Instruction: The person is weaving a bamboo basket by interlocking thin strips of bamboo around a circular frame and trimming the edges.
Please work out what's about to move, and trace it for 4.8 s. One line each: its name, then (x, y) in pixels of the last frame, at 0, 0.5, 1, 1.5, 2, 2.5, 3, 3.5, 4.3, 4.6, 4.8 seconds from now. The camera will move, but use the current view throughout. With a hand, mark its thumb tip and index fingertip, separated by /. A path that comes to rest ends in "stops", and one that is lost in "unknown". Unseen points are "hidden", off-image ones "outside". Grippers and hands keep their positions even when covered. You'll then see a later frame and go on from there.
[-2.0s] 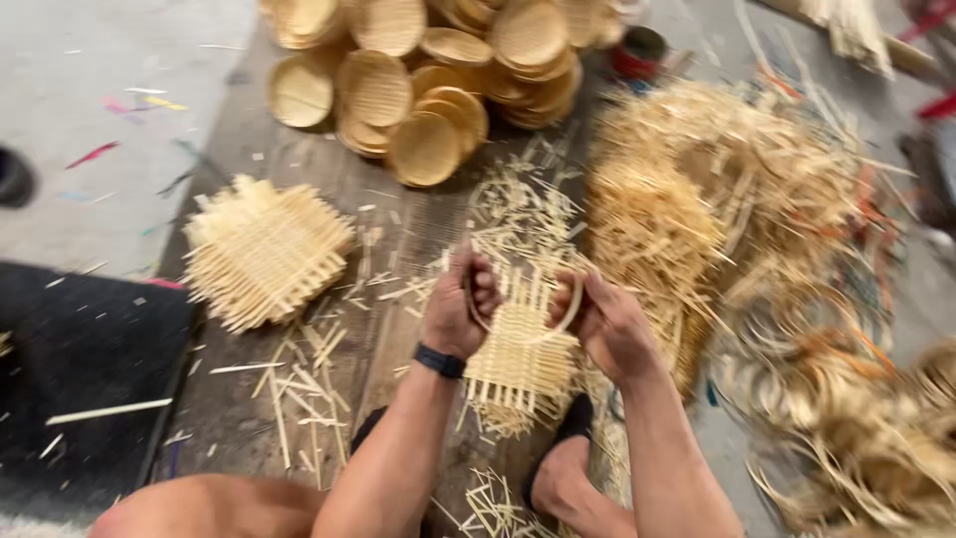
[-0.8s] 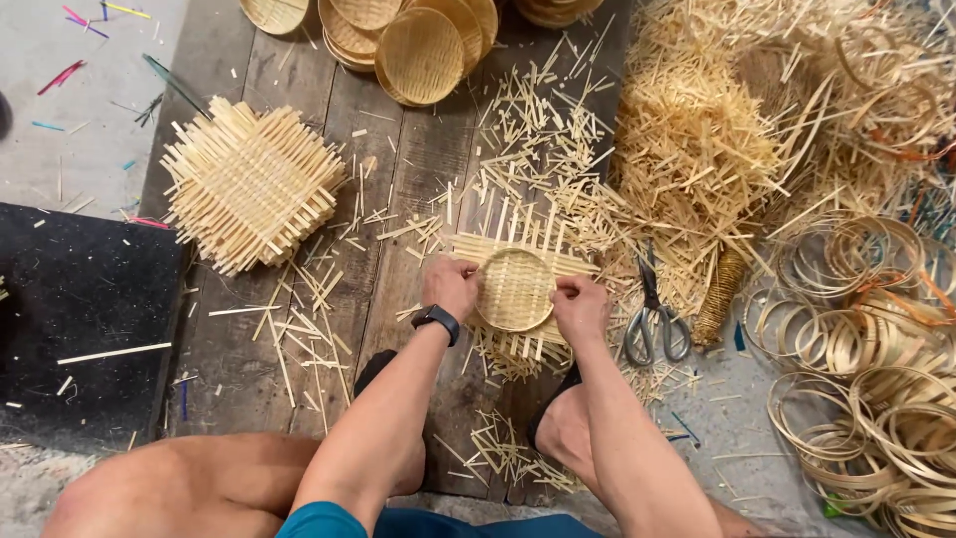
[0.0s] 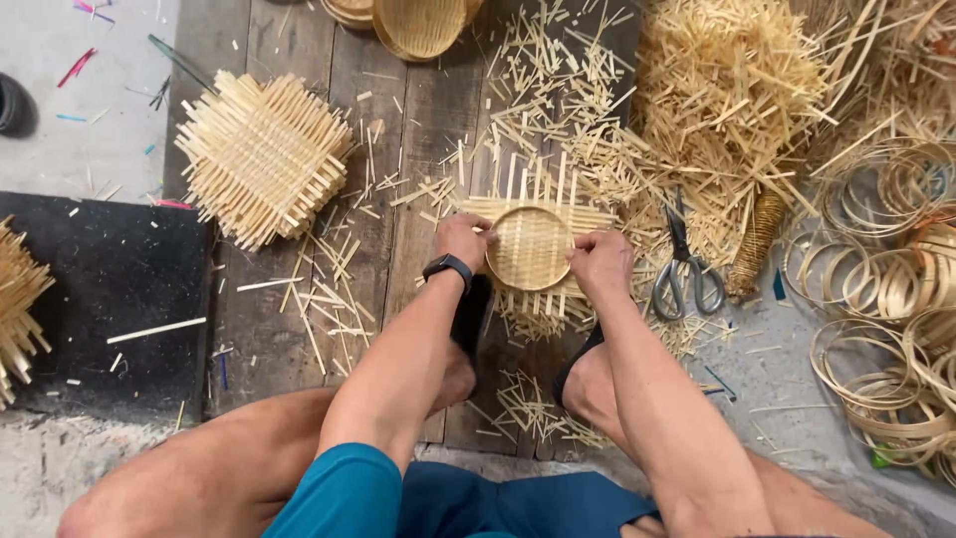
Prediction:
woven bamboo mat: (530, 248) (530, 248) (514, 236) (523, 225) (523, 231) (512, 220) (526, 246) (613, 248) (542, 147) (458, 132) (436, 137)
bamboo rim ring: (529, 248) (534, 245) (530, 249) (541, 247) (531, 258) (522, 254) (525, 257) (546, 253) (515, 162) (483, 130) (470, 130)
round wooden mold with block base: hidden hidden hidden hidden hidden hidden hidden (546, 250) (511, 158) (477, 128) (464, 124)
metal scissors: (683, 260) (683, 260) (683, 260) (683, 260) (683, 260) (683, 260) (683, 260) (695, 263) (746, 392) (783, 364) (779, 365)
left hand: (492, 234)/(486, 226) (496, 233)/(487, 227) (519, 215)/(517, 205) (532, 195)/(530, 196) (529, 206)/(523, 212) (492, 217)/(485, 217) (528, 225)/(520, 203) (539, 286)/(542, 277) (529, 177)/(492, 127) (499, 144)/(446, 97) (488, 138)/(436, 91)
right hand: (571, 247)/(578, 240) (569, 256)/(577, 253) (559, 244)/(561, 258) (525, 275)/(519, 296) (558, 232)/(569, 243) (504, 204)/(528, 218) (730, 215)/(742, 213) (673, 304)/(701, 288) (608, 376)/(608, 361) (545, 343)/(539, 332) (505, 328)/(496, 322)

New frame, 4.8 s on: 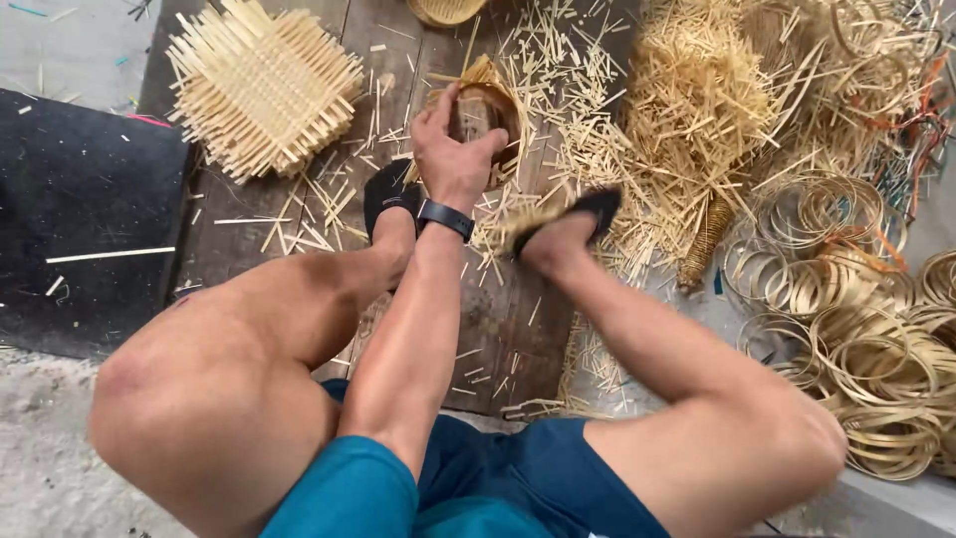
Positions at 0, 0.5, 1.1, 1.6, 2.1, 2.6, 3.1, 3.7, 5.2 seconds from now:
woven bamboo mat: (482, 123) (456, 121) (561, 220) (575, 259) (574, 261) (585, 262) (585, 260) (582, 258) (574, 258)
bamboo rim ring: (481, 127) (455, 125) (564, 221) (577, 260) (574, 261) (585, 262) (585, 260) (582, 258) (574, 258)
round wooden mold with block base: (476, 121) (450, 118) (564, 220) (577, 260) (576, 261) (588, 265) (587, 266) (583, 264) (574, 264)
metal scissors: (736, 382) (722, 384) (702, 387) (618, 348) (587, 315) (607, 295) (611, 295) (600, 287) (599, 289)
left hand: (498, 137)/(452, 85) (476, 137)/(428, 79) (577, 247)/(587, 200) (587, 278)/(579, 222) (594, 280)/(565, 238) (599, 285)/(582, 236) (582, 291)/(592, 237) (588, 290)/(576, 234) (582, 304)/(582, 244)
right hand: (484, 327)/(475, 321) (465, 245)/(463, 218) (638, 394)/(653, 384) (614, 363)/(636, 354) (600, 333)/(617, 332) (629, 306)/(638, 312) (632, 307)/(643, 305) (624, 308)/(635, 301) (617, 306)/(624, 308)

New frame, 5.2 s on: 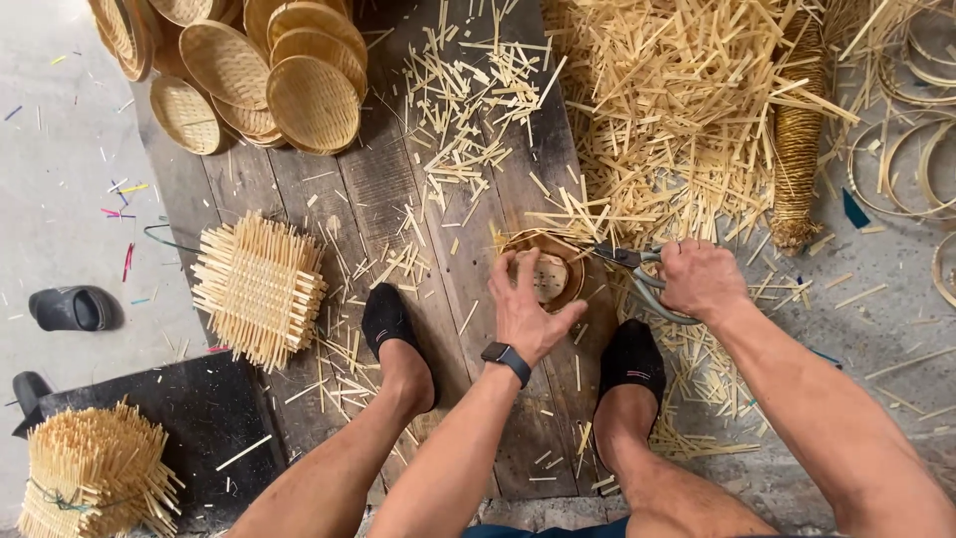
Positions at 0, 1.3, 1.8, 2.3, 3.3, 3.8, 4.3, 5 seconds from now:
woven bamboo mat: (544, 269) (537, 280) (539, 285) (563, 276) (541, 265) (559, 280) (523, 300) hidden
bamboo rim ring: (544, 269) (537, 280) (539, 285) (563, 276) (541, 265) (559, 280) (523, 300) hidden
round wooden mold with block base: (547, 275) (537, 278) (537, 281) (559, 304) (557, 290) (567, 317) (588, 318) (574, 300)
metal scissors: (635, 262) (634, 265) (656, 249) (724, 221) stops
left hand: (576, 313)/(546, 249) (542, 304)/(523, 248) (552, 303)/(538, 248) (554, 264)/(555, 254) (515, 295)/(520, 284) (554, 278)/(547, 275) (507, 258)/(513, 271) (530, 268)/(543, 289)
right hand: (664, 273)/(682, 268) (661, 275)/(677, 269) (673, 275)/(691, 271) (597, 288)/(600, 277) (589, 282)/(588, 296) (566, 297)/(556, 292) (605, 303)/(589, 304) (602, 300)/(583, 267)

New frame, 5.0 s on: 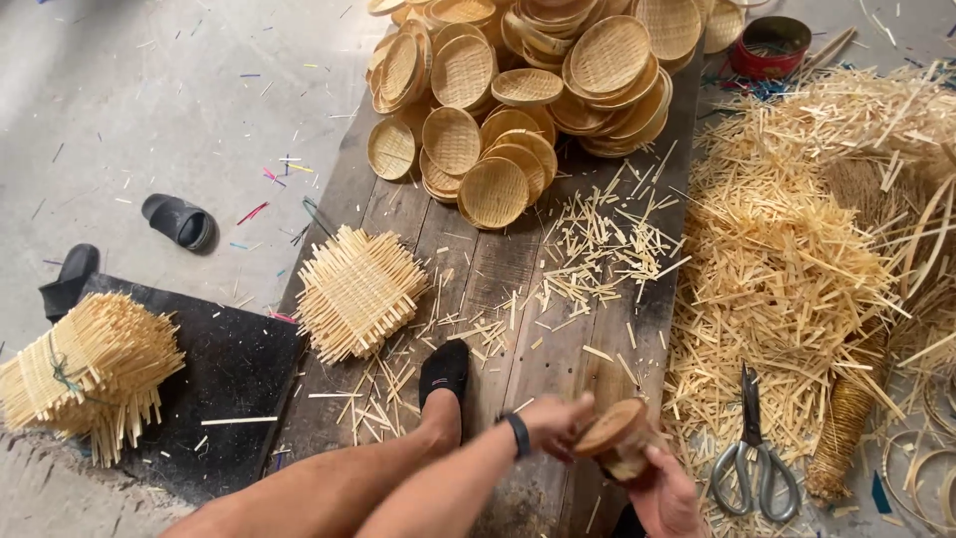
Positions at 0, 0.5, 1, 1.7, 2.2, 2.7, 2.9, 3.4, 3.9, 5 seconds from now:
round wooden mold with block base: (617, 438) (601, 420) (609, 416) hidden hidden hidden hidden hidden hidden hidden
woven bamboo mat: (360, 287) (372, 289) (359, 267) (591, 378) (596, 380) (611, 384) stops
left hand: (590, 391)/(585, 416) (426, 319)/(407, 286) (354, 282)/(356, 291) (550, 406)/(539, 364) (534, 384)/(534, 380) (475, 336)/(470, 326) (466, 325)/(462, 320) (455, 319)/(452, 316) (471, 320)/(468, 315) (666, 349)/(681, 358)
right hand: (650, 449)/(638, 414) (627, 454)/(617, 449) (652, 458)/(645, 460) (612, 423)/(616, 411) (613, 422)/(615, 411) outside outside outside outside (721, 352)/(707, 332)

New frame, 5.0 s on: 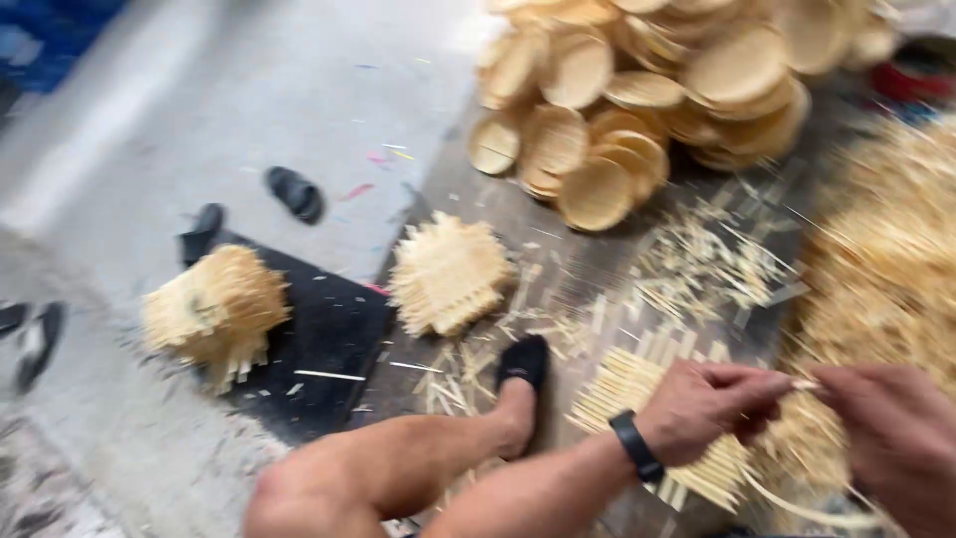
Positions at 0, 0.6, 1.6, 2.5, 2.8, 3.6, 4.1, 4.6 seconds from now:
woven bamboo mat: (657, 418) (657, 418) (657, 418) (657, 418) (657, 418) (657, 418) (695, 408) (696, 395)
bamboo rim ring: (807, 456) (723, 450) (689, 380) (667, 400) (672, 401) (675, 410) (684, 422) (684, 405)
left hand: (769, 384)/(782, 396) (705, 312)/(700, 381) (660, 323)/(658, 331) (629, 379)/(625, 371) (631, 381)/(624, 373) (640, 382)/(635, 372) (691, 372)/(693, 368) (687, 365)/(685, 369)
right hand: (828, 397)/(816, 373) (728, 398)/(712, 377) (735, 399)/(739, 393) (714, 418)/(719, 418) (714, 418)/(721, 418) (726, 431)/(730, 433) (650, 442)/(644, 452) (664, 447)/(650, 460)

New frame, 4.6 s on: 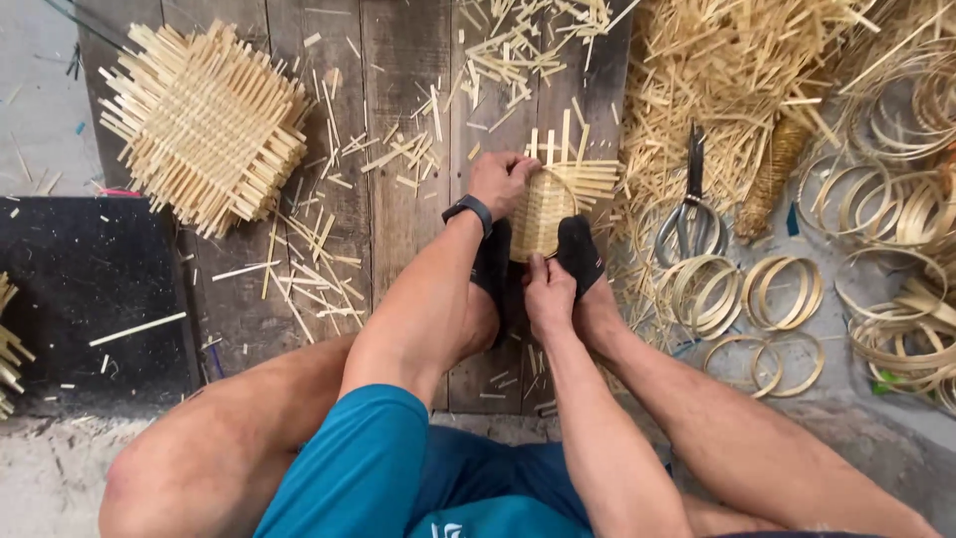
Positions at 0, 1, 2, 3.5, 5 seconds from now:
metal scissors: (693, 200) (693, 200) (693, 200) (689, 285) (647, 217)
woven bamboo mat: (547, 208) (535, 239) (647, 211) (663, 164) (687, 189)
bamboo rim ring: (539, 214) (528, 240) (557, 216) (572, 187) (593, 208)
left hand: (530, 170)/(530, 174) (497, 199)/(491, 206) (547, 237)/(559, 178) (579, 197)/(572, 148) (607, 236)/(596, 174)
right hand: (532, 263)/(524, 280) (543, 190)/(549, 197) (707, 312)/(734, 296) (667, 306)/(695, 286) (655, 235)/(675, 223)

